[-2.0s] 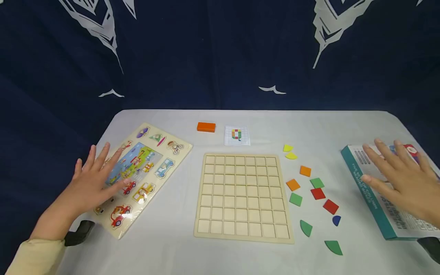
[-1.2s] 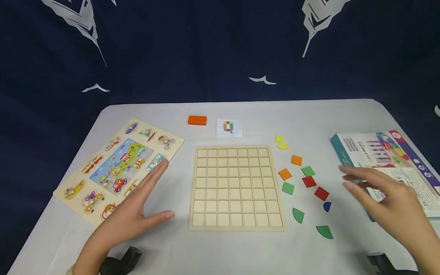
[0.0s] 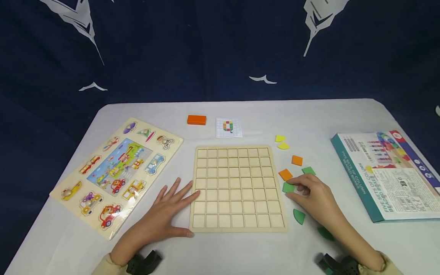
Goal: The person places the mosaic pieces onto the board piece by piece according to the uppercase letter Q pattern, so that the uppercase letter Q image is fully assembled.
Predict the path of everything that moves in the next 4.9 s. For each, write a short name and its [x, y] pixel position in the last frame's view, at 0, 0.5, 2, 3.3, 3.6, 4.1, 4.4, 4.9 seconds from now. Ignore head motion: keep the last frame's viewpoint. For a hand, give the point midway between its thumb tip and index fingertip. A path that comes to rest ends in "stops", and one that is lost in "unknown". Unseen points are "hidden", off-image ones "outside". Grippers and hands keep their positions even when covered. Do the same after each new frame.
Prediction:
green square tile: [288, 187] [288, 183] [247, 182] stops
green square tile: [309, 171] [309, 171] [309, 171] [305, 172] [303, 174] stops
right hand: [293, 190] [290, 185] [252, 182] [312, 173] [309, 174] [307, 176] stops

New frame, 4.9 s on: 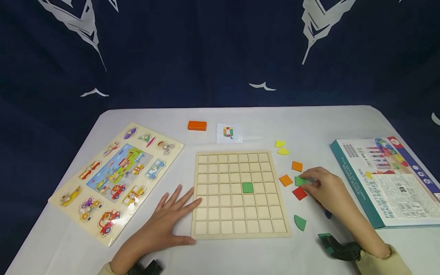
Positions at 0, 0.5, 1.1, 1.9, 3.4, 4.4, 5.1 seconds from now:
green square tile: [300, 181] [300, 177] [256, 166] [247, 177] stops
red square tile: [300, 193] [300, 193] hidden hidden [300, 192] [299, 189] [244, 193]
right hand: [307, 183] [306, 180] [262, 168] [252, 177] [302, 190] [301, 190] [247, 195]

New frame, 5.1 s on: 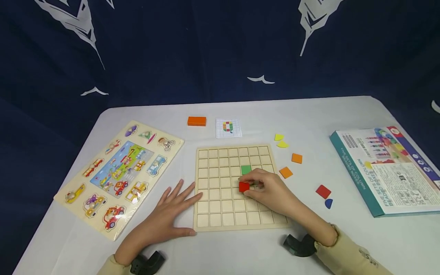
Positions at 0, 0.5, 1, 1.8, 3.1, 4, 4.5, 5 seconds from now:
red square tile: [244, 186] [238, 192] stops
orange square tile: [286, 173] [286, 173] [286, 173] [286, 173] [285, 175] [279, 165] [243, 166] [227, 179]
right hand: [247, 188] [240, 192] [240, 193] [244, 188] [286, 175] [281, 165] [245, 167] [229, 180]

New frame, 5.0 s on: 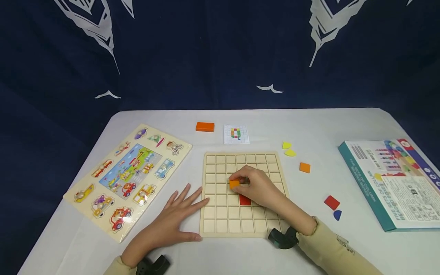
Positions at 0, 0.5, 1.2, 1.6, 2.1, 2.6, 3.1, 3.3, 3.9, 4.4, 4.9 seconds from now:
orange square tile: [305, 167] [305, 167] [305, 167] [305, 166] [304, 164] [295, 153] [264, 145] [251, 148] [234, 168] [231, 175] [232, 176]
right hand: [236, 186] [234, 189] [298, 157] [307, 164] [307, 164] [297, 152] [267, 146] [254, 149] [235, 169] [233, 175] [252, 167]

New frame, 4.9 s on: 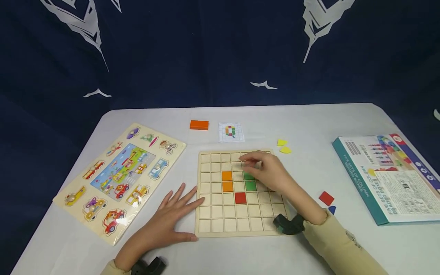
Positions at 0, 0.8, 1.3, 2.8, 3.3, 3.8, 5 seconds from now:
red square tile: [327, 199] [326, 197] [324, 192] [238, 162] stops
green quarter-circle tile: [303, 220] [303, 220] [303, 220] [303, 220] [303, 220] [303, 220] [299, 205]
right hand: [248, 166] [323, 192] [323, 189] [237, 163] [258, 159] [310, 207] [303, 207]

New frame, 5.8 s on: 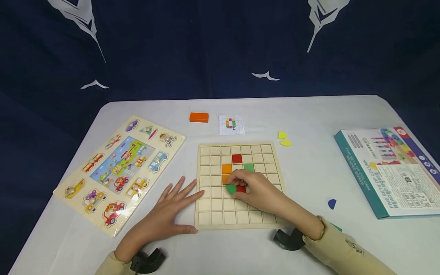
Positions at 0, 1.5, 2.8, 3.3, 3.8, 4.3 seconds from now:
green quarter-circle tile: [336, 232] [336, 232] [331, 224] [309, 188] [286, 203] [285, 203]
right hand: [235, 192] [313, 199] [330, 224] [311, 190] [276, 183] [286, 196]

